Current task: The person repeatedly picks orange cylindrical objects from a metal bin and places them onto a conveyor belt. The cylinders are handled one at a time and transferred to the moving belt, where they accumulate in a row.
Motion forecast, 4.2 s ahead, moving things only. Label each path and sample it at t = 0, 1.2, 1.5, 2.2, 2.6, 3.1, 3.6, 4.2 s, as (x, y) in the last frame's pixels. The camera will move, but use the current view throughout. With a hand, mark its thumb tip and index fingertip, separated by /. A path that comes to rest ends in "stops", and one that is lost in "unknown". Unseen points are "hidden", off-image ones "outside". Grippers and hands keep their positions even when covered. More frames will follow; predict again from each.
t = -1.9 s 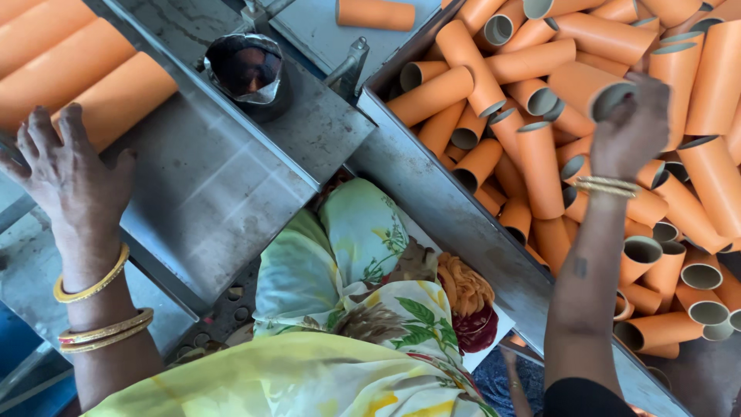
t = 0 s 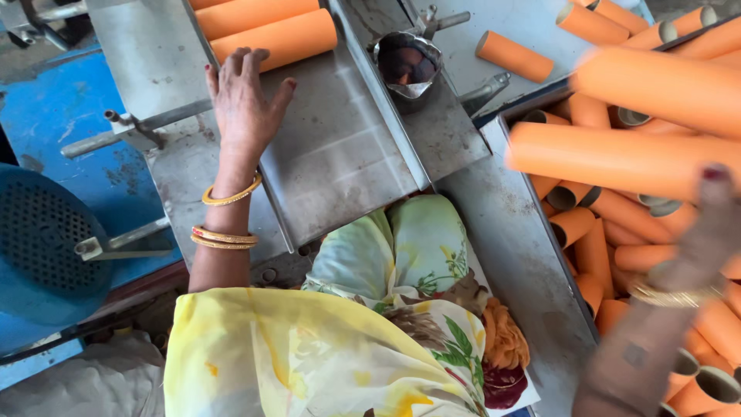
orange cardboard tube: (274, 42) outside outside outside outside outside hidden hidden
pair of orange cardboard tubes: (643, 127) (305, 87) (302, 86) (285, 40) (263, 10) stops
orange cardboard tube: (644, 133) (644, 133) (644, 133) (675, 125) (476, 172) (297, 78) (288, 73) (272, 30)
pair of orange cardboard tubes: hidden hidden hidden hidden (634, 133) (577, 139) (572, 141) (483, 84)
left hand: (290, 83)/(262, 53) (318, 141)/(303, 60) (317, 135)/(299, 60) (338, 129)/(322, 56) (411, 185)/(449, 131) (294, 102)/(289, 55) (292, 100)/(273, 51) (298, 75)/(275, 36)
right hand: (697, 164)/outside (350, 94)/(375, 47) (513, 111)/(524, 80) (643, 160)/(711, 140) (514, 205)/(528, 153) (572, 149)/(590, 147) (566, 151)/(572, 144) (513, 146)/(558, 96)

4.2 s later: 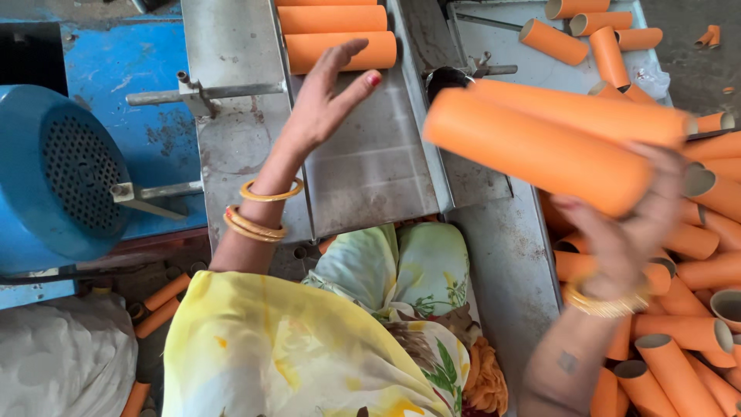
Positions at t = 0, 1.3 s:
pair of orange cardboard tubes: (556, 134) (395, 94)
left hand: (376, 83)/(361, 42) (379, 139)/(375, 64)
right hand: (571, 198)/(626, 162) (427, 152)/(450, 109)

